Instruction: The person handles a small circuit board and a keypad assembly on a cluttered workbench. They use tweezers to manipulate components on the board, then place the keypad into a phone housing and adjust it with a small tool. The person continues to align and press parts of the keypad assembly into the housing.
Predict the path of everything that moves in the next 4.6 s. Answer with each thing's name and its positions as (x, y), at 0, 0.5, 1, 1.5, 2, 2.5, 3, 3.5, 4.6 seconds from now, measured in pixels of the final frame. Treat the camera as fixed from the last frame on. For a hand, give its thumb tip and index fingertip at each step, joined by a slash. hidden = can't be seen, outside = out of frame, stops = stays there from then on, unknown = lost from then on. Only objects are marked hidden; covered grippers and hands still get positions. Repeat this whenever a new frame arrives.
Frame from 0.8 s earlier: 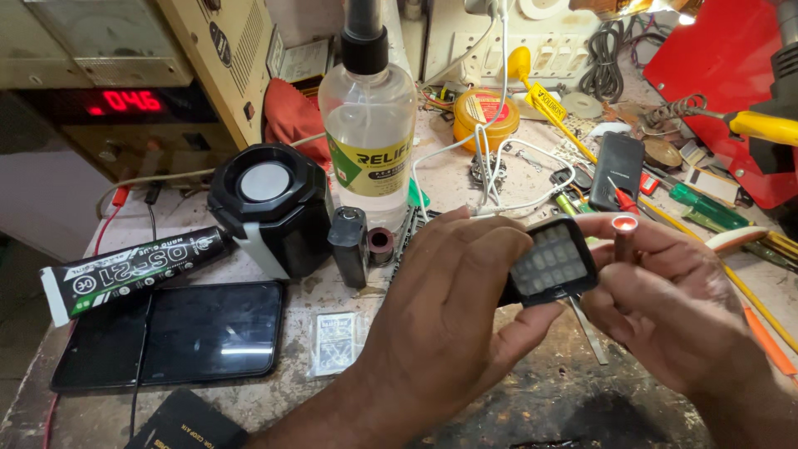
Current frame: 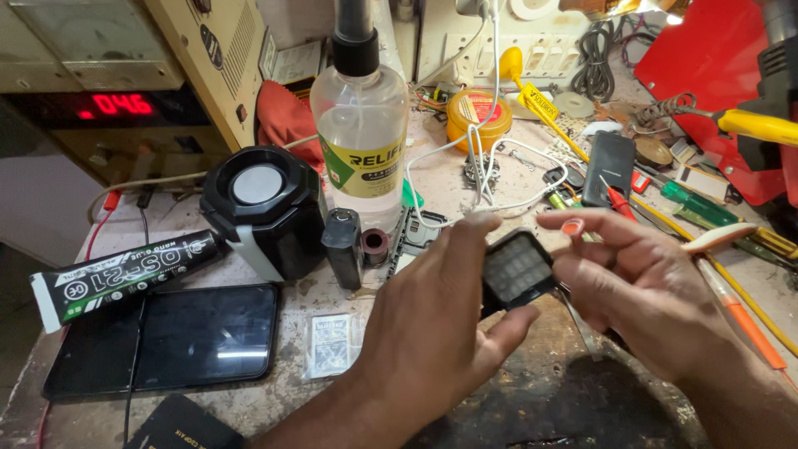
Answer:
black phone housing with keypad: (499, 279) (497, 329) (510, 328) (515, 322) (517, 306) (515, 311) stops
orange precision screwdriver: (577, 253) (600, 205) (589, 216) (582, 212) (553, 242) (543, 258) (546, 255) (617, 170) (567, 199)
left hand: (530, 317)/(492, 220) (511, 289)/(497, 252) (503, 304)/(498, 255) (516, 308)/(499, 244) (508, 298)/(489, 235) (509, 304)/(487, 239) (503, 310)/(490, 248) (510, 310)/(490, 246) (502, 309)/(490, 245)
right hand: (567, 265)/(550, 225) (572, 218)/(575, 215) (555, 227)/(567, 224) (566, 224)/(577, 234) (534, 257)/(523, 248) (526, 264)/(515, 259) (536, 276)/(525, 259) (619, 168)/(614, 143) (544, 223)/(604, 149)

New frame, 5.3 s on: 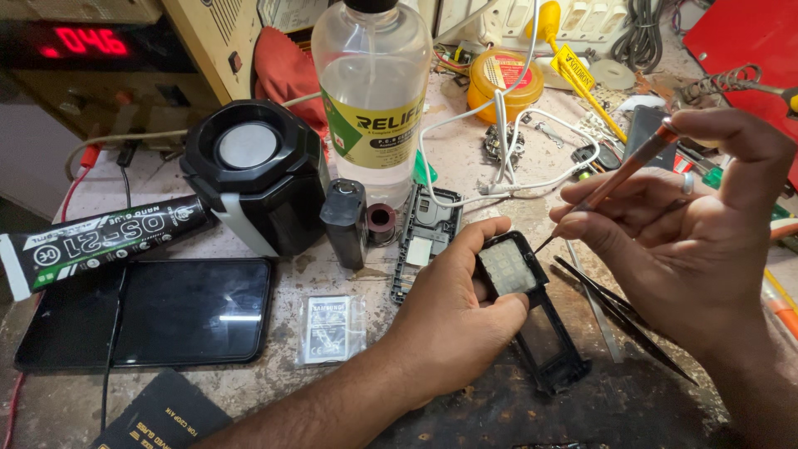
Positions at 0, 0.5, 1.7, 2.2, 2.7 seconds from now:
orange precision screwdriver: (608, 185) (608, 185) (620, 186) (617, 195) (619, 200)
left hand: (522, 303)/(507, 228) (522, 303)/(507, 228) (515, 301)/(532, 240) (541, 293)/(528, 282) (535, 288)/(522, 285)
right hand: (579, 211)/(664, 126) (578, 212)/(667, 130) (585, 215)/(684, 115) (589, 221)/(685, 120) (589, 226)/(682, 124)

